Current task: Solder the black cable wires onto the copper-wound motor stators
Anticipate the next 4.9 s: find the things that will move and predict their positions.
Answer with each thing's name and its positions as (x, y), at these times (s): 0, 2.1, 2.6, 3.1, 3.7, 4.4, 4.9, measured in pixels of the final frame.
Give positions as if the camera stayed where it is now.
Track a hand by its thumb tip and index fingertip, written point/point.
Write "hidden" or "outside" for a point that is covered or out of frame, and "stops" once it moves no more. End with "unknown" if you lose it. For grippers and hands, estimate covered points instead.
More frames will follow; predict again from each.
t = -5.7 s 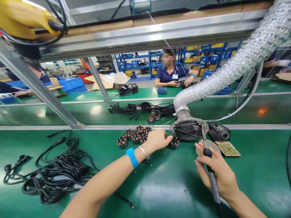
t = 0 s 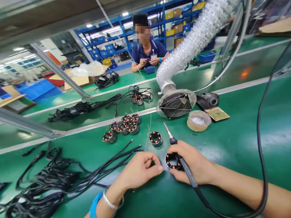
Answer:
soldering iron: (183, 161) hidden hidden (186, 156) (180, 156) (179, 152) (170, 165)
black cable: hidden (118, 156) (107, 166) (124, 161) (159, 159) (160, 154) (156, 155)
thin silver solder wire: (149, 128) (101, 137) (113, 115) (146, 112) (149, 104) (146, 110) (150, 108)
left hand: (165, 164)/(159, 168) (116, 156)/(116, 155) (104, 170)/(105, 172) (123, 167)/(120, 176) (158, 154)/(162, 164) (162, 147)/(162, 154) (161, 153)/(163, 158)

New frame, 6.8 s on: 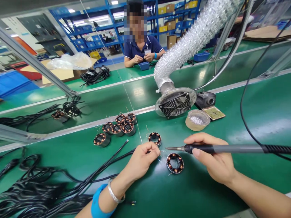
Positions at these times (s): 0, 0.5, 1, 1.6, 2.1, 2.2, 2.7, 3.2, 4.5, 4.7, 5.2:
soldering iron: (211, 148) (209, 147) (210, 168) (212, 173) (212, 170) (209, 166) (205, 173) (207, 181) (191, 165) (202, 171) (207, 180)
right hand: (193, 147)/(187, 144) (190, 147)/(186, 147) (189, 161)/(182, 159) (191, 164)/(183, 162) (191, 160)/(183, 153) (187, 155)/(180, 145) (184, 160)/(171, 152) (187, 168)/(175, 166) (172, 151)/(164, 150) (181, 157)/(170, 149) (187, 168)/(175, 165)

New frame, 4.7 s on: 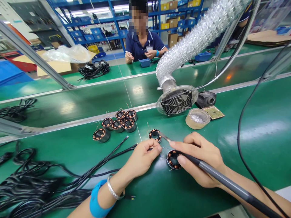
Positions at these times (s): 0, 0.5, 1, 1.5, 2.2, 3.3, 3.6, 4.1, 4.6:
soldering iron: (204, 166) (209, 175) (212, 173) (210, 171) (188, 163) (189, 161) (205, 165) (225, 165) (225, 169)
black cable: (151, 150) (151, 149) (151, 149) (151, 149) (152, 151) (161, 157) stops
thin silver solder wire: (130, 100) (132, 101) (132, 101) (132, 100) (132, 99) (127, 95) (128, 95) (132, 100) (133, 102)
left hand: (162, 147)/(158, 154) (162, 148)/(158, 154) (163, 148)/(159, 154) (163, 148)/(158, 154) (164, 149)/(158, 157) (165, 149)/(157, 160) stops
right hand: (183, 153)/(172, 145) (188, 163)/(177, 161) (192, 163)/(180, 160) (190, 160)/(179, 153) (171, 151)/(164, 152) (173, 152)/(167, 150) (185, 154)/(175, 146) (200, 161)/(193, 156) (202, 165)/(193, 160)

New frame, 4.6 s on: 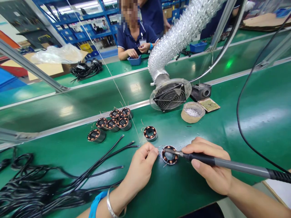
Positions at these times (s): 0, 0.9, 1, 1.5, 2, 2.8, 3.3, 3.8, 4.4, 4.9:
soldering iron: (216, 162) (218, 174) (219, 174) (207, 164) (184, 163) (184, 166) (184, 167) (228, 170) (219, 177) (227, 182)
black cable: (156, 151) (148, 157) (148, 157) (148, 157) (158, 152) (157, 154) (156, 152) (150, 158) stops
thin silver solder wire: (123, 100) (124, 100) (124, 100) (123, 96) (119, 87) (113, 88) (113, 89) (117, 91) (120, 93) (120, 93)
left hand: (158, 147)/(153, 157) (159, 148)/(154, 158) (159, 148)/(154, 158) (159, 148)/(154, 158) (159, 151)/(156, 162) (162, 150)/(153, 160) stops
right hand: (194, 159)/(185, 155) (197, 168)/(183, 161) (197, 168)/(183, 161) (186, 151)/(179, 143) (170, 152)/(162, 158) (168, 163)/(165, 159) (170, 157)/(163, 154) (202, 167)/(188, 161) (197, 173)/(183, 170) (200, 167)/(188, 162)

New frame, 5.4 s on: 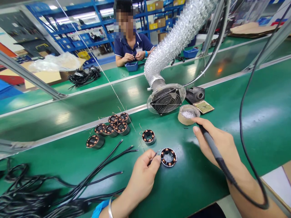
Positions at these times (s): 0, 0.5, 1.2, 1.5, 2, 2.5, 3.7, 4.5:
soldering iron: (209, 140) (180, 159) (180, 156) (180, 156) (177, 156) (181, 158) (175, 155) (175, 157)
copper-wound motor stator: (168, 157) (167, 159) (166, 157) (166, 157) (166, 157) (170, 161) (181, 185) (181, 185)
copper-wound motor stator: (149, 137) (149, 137) (149, 137) (149, 137) (149, 137) (149, 137) (165, 154) (167, 155)
black cable: (150, 162) (150, 162) (148, 157) (154, 152) (146, 159) (145, 180) (147, 199) (147, 199)
left hand: (161, 155)/(153, 166) (162, 154)/(154, 166) (161, 154)/(160, 159) (158, 149)/(155, 156) (160, 156)/(160, 159) (137, 134)/(140, 132) (163, 153)/(157, 165) (162, 147)/(157, 157)
right hand: (196, 128)/(191, 121) (171, 156)/(163, 155) (168, 154)/(162, 152) (167, 152)/(162, 152) (165, 150)/(158, 151) (167, 161)/(163, 150) (167, 161)/(161, 147) (168, 162)/(160, 150)

